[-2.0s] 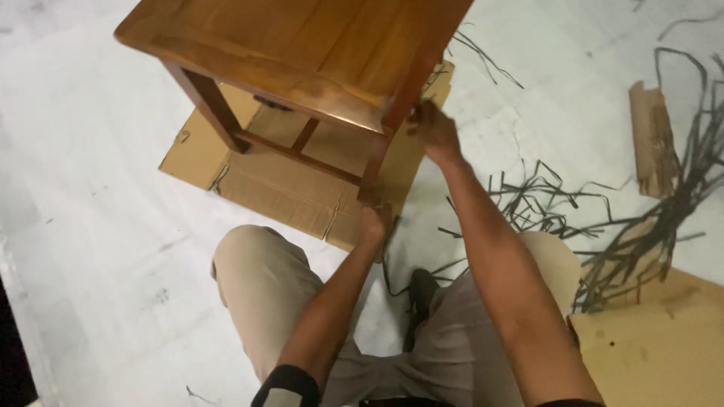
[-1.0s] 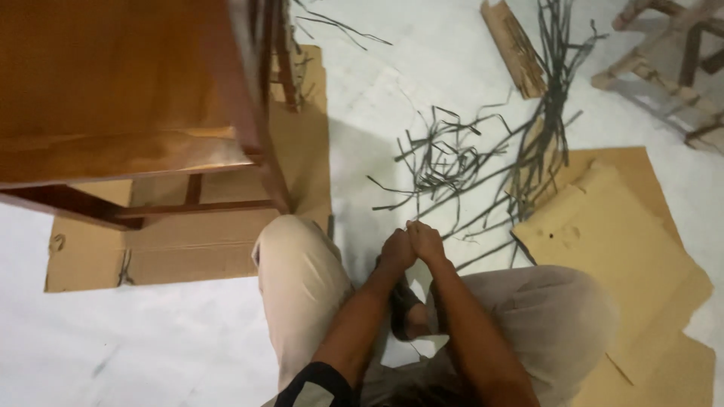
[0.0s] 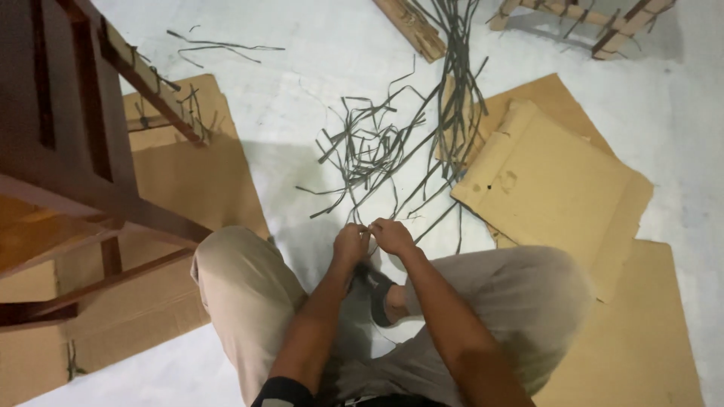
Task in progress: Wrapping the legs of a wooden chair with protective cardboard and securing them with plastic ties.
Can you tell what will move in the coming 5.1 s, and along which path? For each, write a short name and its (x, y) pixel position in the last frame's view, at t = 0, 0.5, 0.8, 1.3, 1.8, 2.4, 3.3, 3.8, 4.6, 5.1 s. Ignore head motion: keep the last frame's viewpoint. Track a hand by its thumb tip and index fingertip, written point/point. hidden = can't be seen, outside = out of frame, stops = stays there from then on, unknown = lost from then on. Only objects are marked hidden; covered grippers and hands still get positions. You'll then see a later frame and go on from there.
curved cardboard piece with grey tape and red mark: (407, 23) (407, 23) (407, 23) (407, 23) (407, 23) (407, 23) (376, 57) (351, 147) (357, 163) (354, 161)
narrow folded cardboard strip with black print: hidden hidden hidden (401, 9) (401, 9) (401, 9) (383, 57) (358, 176) (320, 216) (318, 239)
left hand: (367, 229)/(367, 232) (372, 232)/(373, 229) (368, 230)/(370, 225) (345, 197)/(343, 186) (351, 166)/(333, 146) (351, 169)/(331, 153) (353, 163)/(334, 144) (359, 209)/(349, 197) (329, 227)/(331, 227) (328, 242)/(324, 243)
right hand: (371, 226)/(373, 228) (402, 234)/(404, 234) (416, 206)/(417, 206) (445, 130)/(447, 126) (426, 132)/(426, 129) (406, 71)/(410, 61) (391, 121)/(389, 114) (369, 217)/(366, 211) (365, 256)/(358, 235) (374, 226)/(372, 217)

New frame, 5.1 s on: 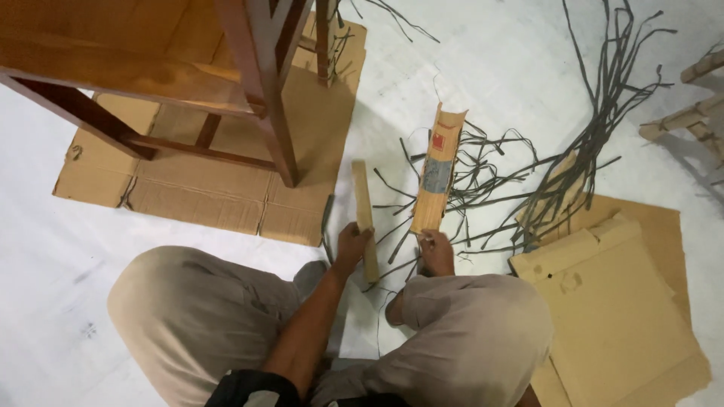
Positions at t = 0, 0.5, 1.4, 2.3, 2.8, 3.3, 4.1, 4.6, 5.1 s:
plain curved cardboard sleeve: hidden (438, 156) (464, 174) (370, 226) (283, 225) (296, 120) (275, 154) (280, 151) (282, 155)
curved cardboard piece with grey tape and red mark: (438, 172) (447, 173) (462, 181) (411, 215) (382, 236) (370, 224) (364, 239) (364, 239) (382, 234)
narrow folded cardboard strip with black print: (365, 220) (379, 233) (383, 264) (336, 307) (332, 288) stops
left hand: (371, 228)/(366, 228) (374, 248)/(373, 235) (398, 224)/(398, 205) (379, 219)/(375, 215) (384, 255)/(391, 250) (392, 261)/(401, 252) (307, 155)/(267, 142) (292, 157)/(263, 133) (291, 157)/(281, 157)
right hand: (420, 240)/(422, 231) (411, 235)/(418, 221) (500, 199)/(507, 190) (376, 229)/(366, 224) (307, 165)/(264, 145) (341, 41)/outside (264, 135)/(255, 128) (331, 166)/(331, 146) (388, 219)/(392, 213)

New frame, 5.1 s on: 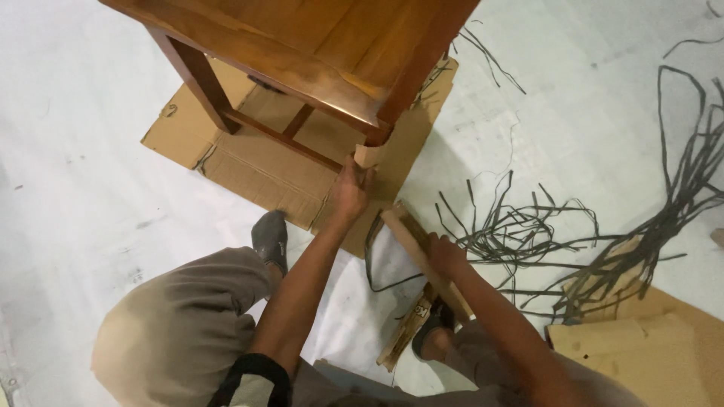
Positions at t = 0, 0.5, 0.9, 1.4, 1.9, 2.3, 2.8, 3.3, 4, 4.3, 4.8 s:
plain curved cardboard sleeve: (364, 164) (362, 163) (361, 162) (368, 152) (366, 151) (372, 152) (373, 149) (372, 152) (370, 161) (372, 158) (376, 154)
curved cardboard piece with grey tape and red mark: (424, 262) (365, 297) (342, 308) stops
short black plastic tie: (443, 223) (443, 223) (443, 223) (445, 225) (424, 185) (409, 161) hidden hidden (358, 145) (358, 147) (369, 157)
left hand: (373, 169)/(361, 165) (371, 168)/(361, 162) (369, 169)/(355, 156) (375, 160)/(362, 151) (376, 159)/(363, 145) (373, 164)/(360, 146) (370, 168)/(364, 137) (369, 181)/(358, 142) (357, 135)/(358, 141) (352, 132)/(355, 145) (354, 148)/(362, 150)
right hand: (431, 249)/(436, 243) (364, 271)/(372, 272) (376, 238)/(378, 238) (441, 246)/(443, 245) (430, 181)/(427, 176) (384, 159)/(400, 138) (355, 142)/(384, 130) (353, 153)/(385, 129) (360, 160)/(372, 131) (363, 157)/(375, 132) (360, 153)/(382, 133)

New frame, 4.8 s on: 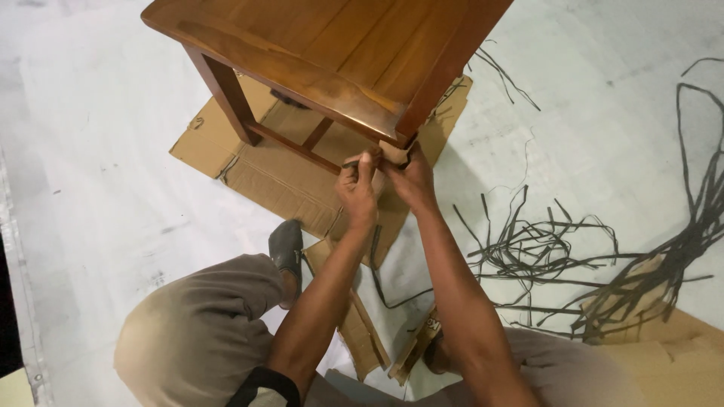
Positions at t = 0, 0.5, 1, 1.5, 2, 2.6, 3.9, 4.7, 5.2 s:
left hand: (367, 155)/(374, 157) (371, 162)/(376, 165) (380, 168)/(382, 173) (379, 169)/(380, 173) (390, 175)/(385, 172) (390, 181)/(388, 178) (369, 163)/(374, 169) (375, 160)/(378, 165) (384, 175)/(384, 164)
right hand: (373, 161)/(394, 141) (398, 165)/(411, 159) (402, 168)/(397, 168) (391, 157)/(391, 162) (386, 160)/(386, 160) (384, 161)/(383, 159) (385, 174)/(381, 167) (393, 167)/(395, 164) (390, 172)/(386, 168)

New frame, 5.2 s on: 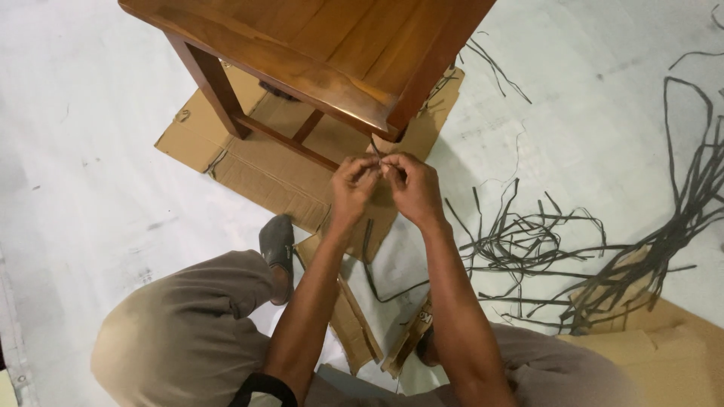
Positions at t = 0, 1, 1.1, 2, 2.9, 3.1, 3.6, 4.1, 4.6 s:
left hand: (380, 171)/(380, 160) (371, 169)/(370, 171) (375, 171)/(374, 173) (375, 176)/(376, 176) (376, 164)/(376, 164) stops
right hand: (387, 168)/(383, 164) (401, 156)/(402, 156) (401, 156)/(400, 156) (386, 170)/(384, 163) (392, 166)/(390, 161) (392, 165)/(392, 163) (392, 166)/(391, 159) (387, 172)/(385, 166) (381, 173)/(380, 167)

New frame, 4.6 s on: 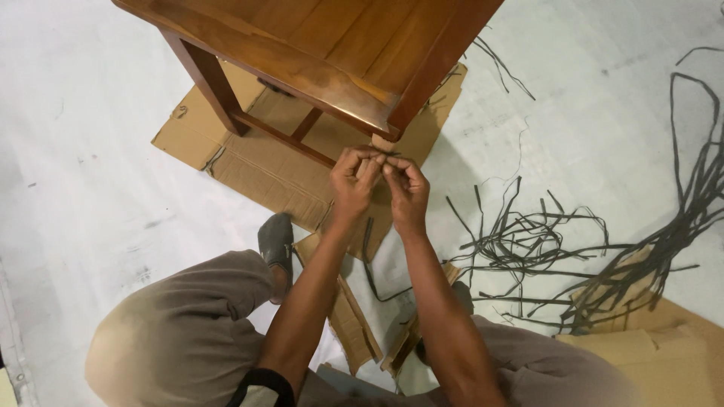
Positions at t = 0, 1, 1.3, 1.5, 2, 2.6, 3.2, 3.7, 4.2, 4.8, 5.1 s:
thin black plastic tie: hidden hidden hidden hidden hidden (457, 255) (422, 220) (391, 224) (427, 224) (411, 185) (409, 192)
left hand: (382, 157)/(381, 157) (374, 142)/(374, 145) (370, 145)/(374, 146) (356, 166)/(361, 167) (372, 246)/(372, 248) (384, 264)/(383, 263) (392, 237)/(389, 238) (377, 213)/(376, 219) (336, 158)/(338, 162) (367, 137)/(375, 127) (364, 148)/(363, 144)
right hand: (386, 169)/(385, 162) (395, 178)/(392, 179) (398, 183)/(398, 185) (400, 203)/(398, 203) (387, 261)/(388, 260) (460, 261)/(460, 261) (416, 231)/(417, 229) (389, 226)/(391, 228) (448, 201)/(443, 206) (402, 144)/(400, 147) (407, 146)/(404, 149)

